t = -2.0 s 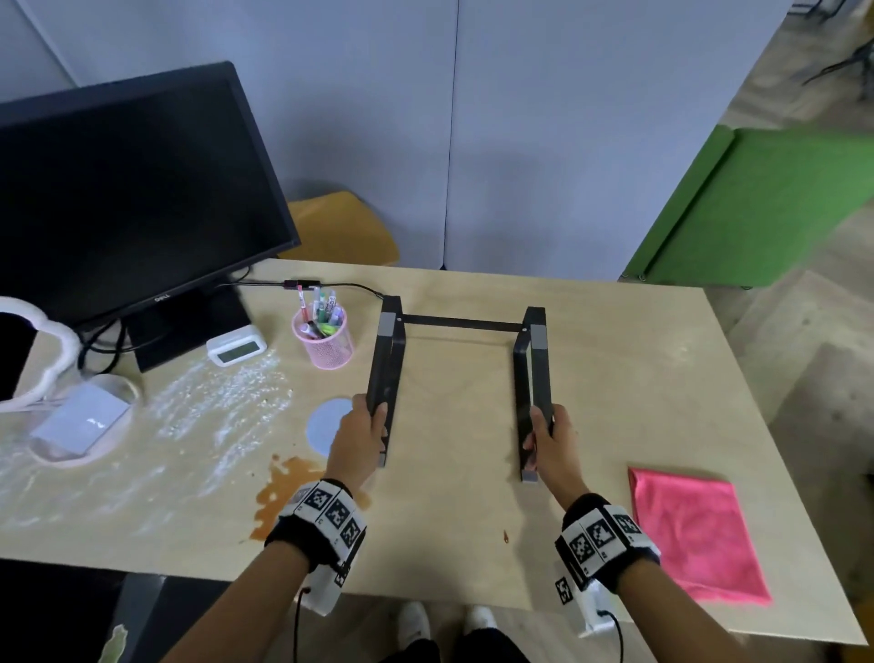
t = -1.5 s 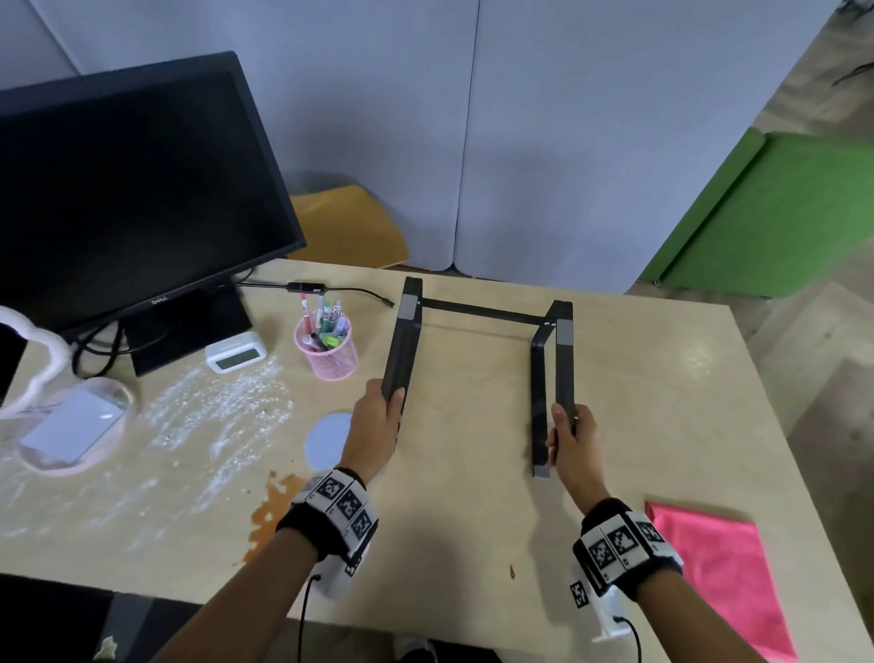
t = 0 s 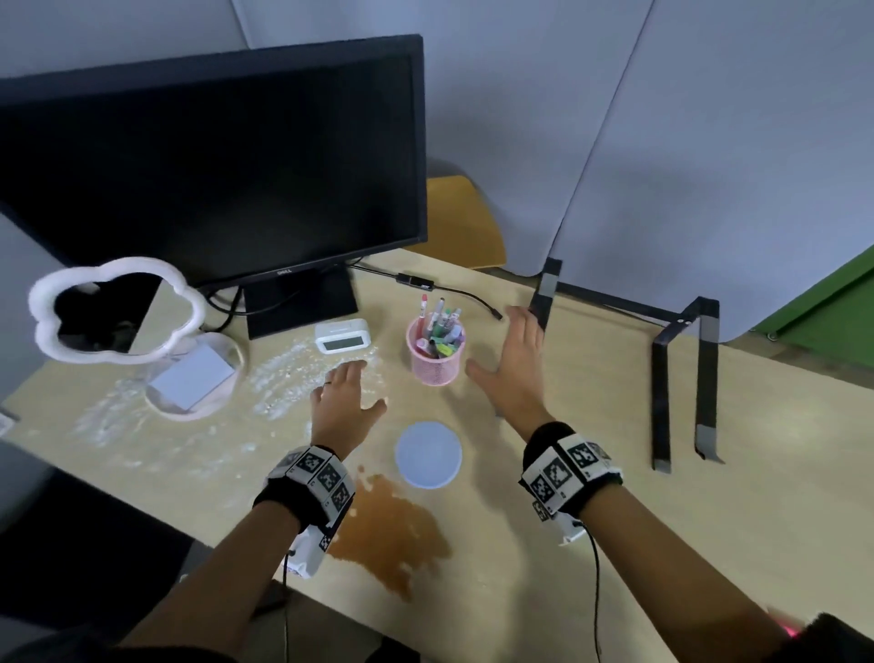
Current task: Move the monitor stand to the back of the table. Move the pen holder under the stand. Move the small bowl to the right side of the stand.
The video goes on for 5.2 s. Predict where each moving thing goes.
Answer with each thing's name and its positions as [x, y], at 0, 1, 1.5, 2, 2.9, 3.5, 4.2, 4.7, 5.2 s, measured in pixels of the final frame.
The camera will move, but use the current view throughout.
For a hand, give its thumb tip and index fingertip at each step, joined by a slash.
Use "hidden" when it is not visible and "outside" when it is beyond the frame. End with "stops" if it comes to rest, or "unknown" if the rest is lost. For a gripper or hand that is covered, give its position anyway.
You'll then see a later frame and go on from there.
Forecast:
pink pen holder with pens: [436, 350] [443, 345] [579, 394] [614, 407] stops
small round light blue bowl: [429, 454] [429, 454] [429, 454] [429, 454] [423, 456] [411, 456] [542, 477] [588, 499] hidden
left hand: [382, 399]/[362, 362] [358, 391]/[343, 351] [474, 405]/[468, 365] [465, 421]/[458, 384] [319, 537]/[284, 436] [287, 571]/[253, 463] [287, 565]/[254, 463] [291, 563]/[256, 461] [287, 522]/[259, 425]
right hand: [467, 361]/[504, 313] [415, 357]/[466, 284] [567, 409]/[643, 324] [591, 413]/[655, 356] [434, 491]/[432, 424] [408, 499]/[410, 420] [526, 521]/[547, 437] [521, 508]/[538, 445] [366, 351]/[351, 325]

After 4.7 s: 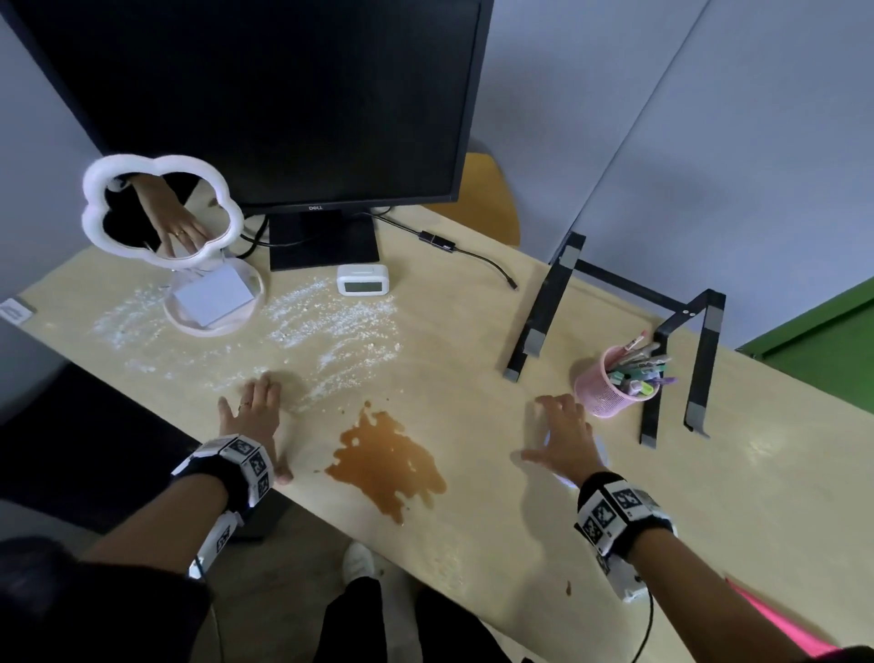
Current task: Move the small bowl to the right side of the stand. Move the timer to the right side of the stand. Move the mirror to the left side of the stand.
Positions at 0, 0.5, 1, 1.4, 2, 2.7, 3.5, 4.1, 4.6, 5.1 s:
white digital timer: [363, 280] [363, 280] [355, 280] [360, 284] [474, 387] [646, 467] [658, 472] stops
left hand: [292, 479]/[269, 381] [292, 442]/[274, 349] [289, 417]/[285, 329] [291, 416]/[288, 329] [439, 432]/[434, 376] [528, 542]/[542, 442] [377, 392]/[394, 370] [197, 363]/[157, 329] [202, 361]/[199, 359] [190, 333]/[190, 331]
right hand: [515, 457]/[538, 404] [387, 293]/[375, 267] [372, 282]/[361, 262] [379, 282]/[368, 267] [497, 387]/[486, 369] [670, 480]/[657, 445] [493, 413]/[492, 409] [219, 297]/[231, 260] [164, 272]/[206, 244] [168, 259]/[200, 233]

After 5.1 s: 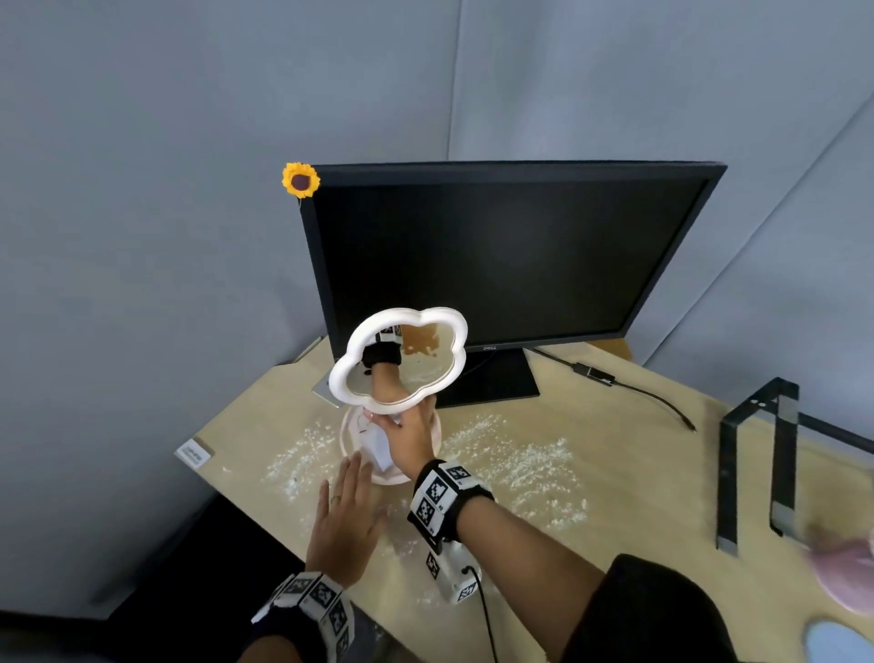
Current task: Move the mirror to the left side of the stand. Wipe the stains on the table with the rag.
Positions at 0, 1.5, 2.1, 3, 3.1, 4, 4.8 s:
cloud-shaped mirror with tray base: [397, 375] [720, 386] [740, 400] stops
left hand: [386, 495]/[367, 483] outside/[634, 567] [695, 606]/[671, 538] outside outside outside outside
right hand: [366, 411]/[393, 381] [656, 408]/[661, 408] [699, 475]/[733, 447] outside outside outside outside

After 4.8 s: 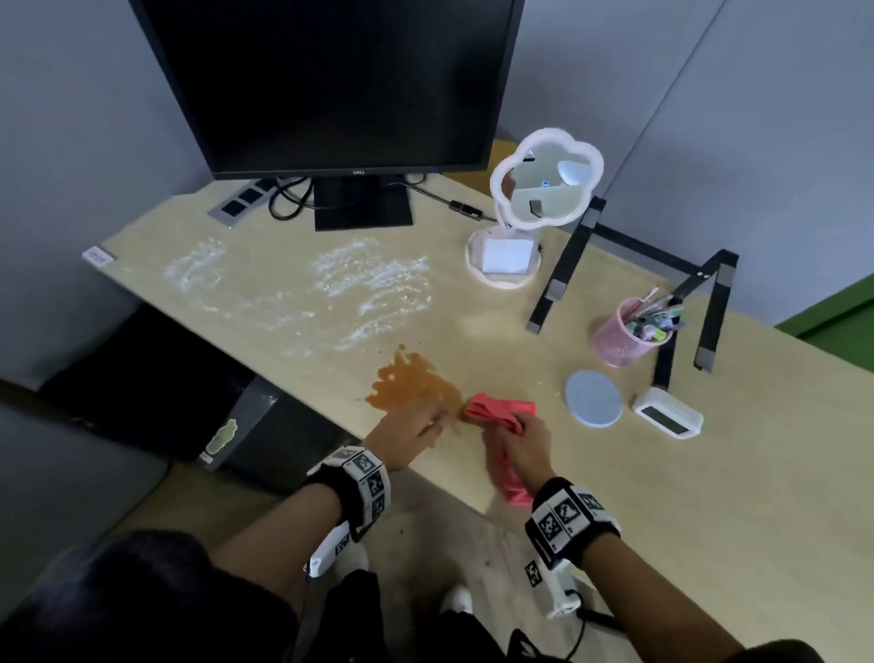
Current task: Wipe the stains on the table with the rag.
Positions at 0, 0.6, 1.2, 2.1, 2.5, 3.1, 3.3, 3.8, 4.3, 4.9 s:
pink rag: [503, 431] [523, 381] [512, 384] [649, 505] [597, 520] [499, 433] [491, 432] [479, 422] [433, 416] [430, 390]
left hand: [446, 418]/[452, 417] [347, 382]/[357, 353] [337, 401]/[354, 365] [336, 403]/[354, 366] [337, 405]/[354, 367] [339, 399]/[355, 368] [335, 389]/[360, 356] [340, 390]/[360, 362] stops
right hand: [498, 429]/[491, 412] [531, 365]/[522, 352] [494, 398]/[499, 370] [659, 524]/[659, 482] [568, 504]/[564, 511] [480, 414]/[488, 418] [478, 411]/[500, 398] [465, 401]/[482, 380] [416, 397]/[449, 382] [414, 368]/[447, 357]

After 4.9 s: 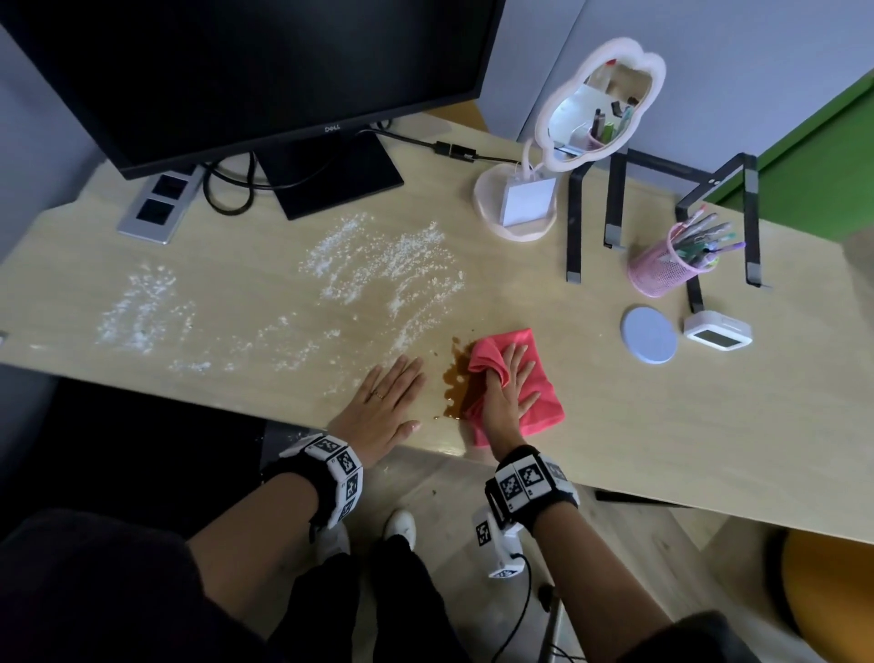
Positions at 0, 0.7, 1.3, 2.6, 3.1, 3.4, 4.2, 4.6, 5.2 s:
pink rag: [513, 383] [483, 373] [468, 404] [488, 343] [513, 383] [517, 388] [519, 386] [492, 374] [487, 360]
left hand: [416, 420]/[418, 374] [419, 417]/[412, 373] [394, 401]/[368, 364] [391, 402]/[370, 363] [390, 401]/[370, 366] [391, 402]/[370, 363] [498, 421]/[485, 378] [463, 403]/[442, 373] [355, 386]/[328, 358]
right hand: [494, 366]/[515, 340] [457, 381]/[449, 347] [434, 397]/[463, 360] [499, 325]/[472, 322] [534, 363]/[524, 357] [553, 393]/[549, 357] [552, 377]/[551, 350] [474, 402]/[465, 366] [462, 404]/[484, 355]

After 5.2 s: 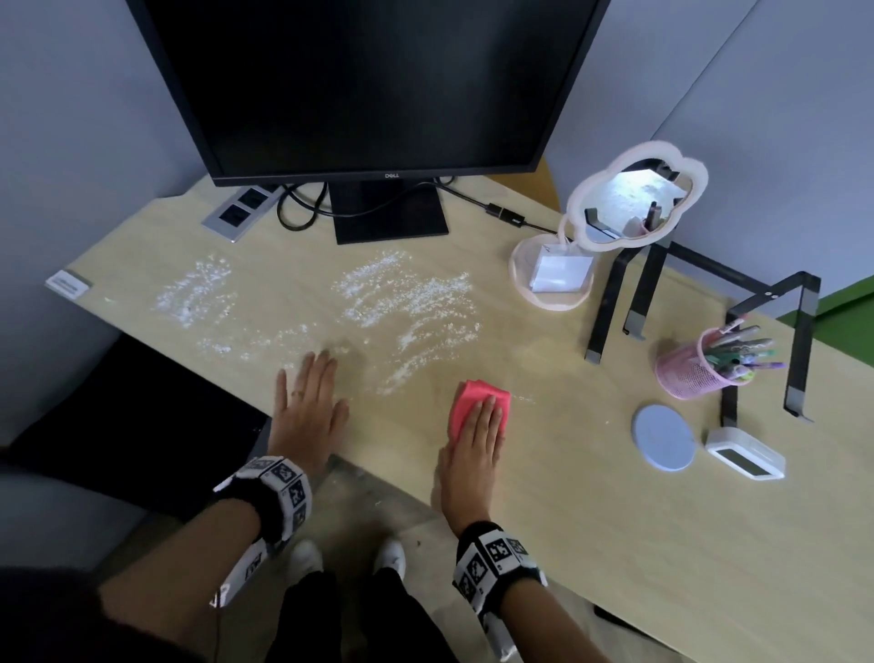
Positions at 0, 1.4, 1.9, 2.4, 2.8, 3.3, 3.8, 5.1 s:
pink rag: [479, 414] hidden [464, 267] [441, 278] [440, 306] [455, 340] [451, 329] [349, 289]
left hand: [343, 402]/[330, 371] [297, 388]/[273, 356] [297, 388]/[273, 357] [296, 383]/[272, 357] [294, 383]/[270, 355] [293, 379]/[271, 356] [297, 372]/[275, 339] [297, 370]/[278, 340]

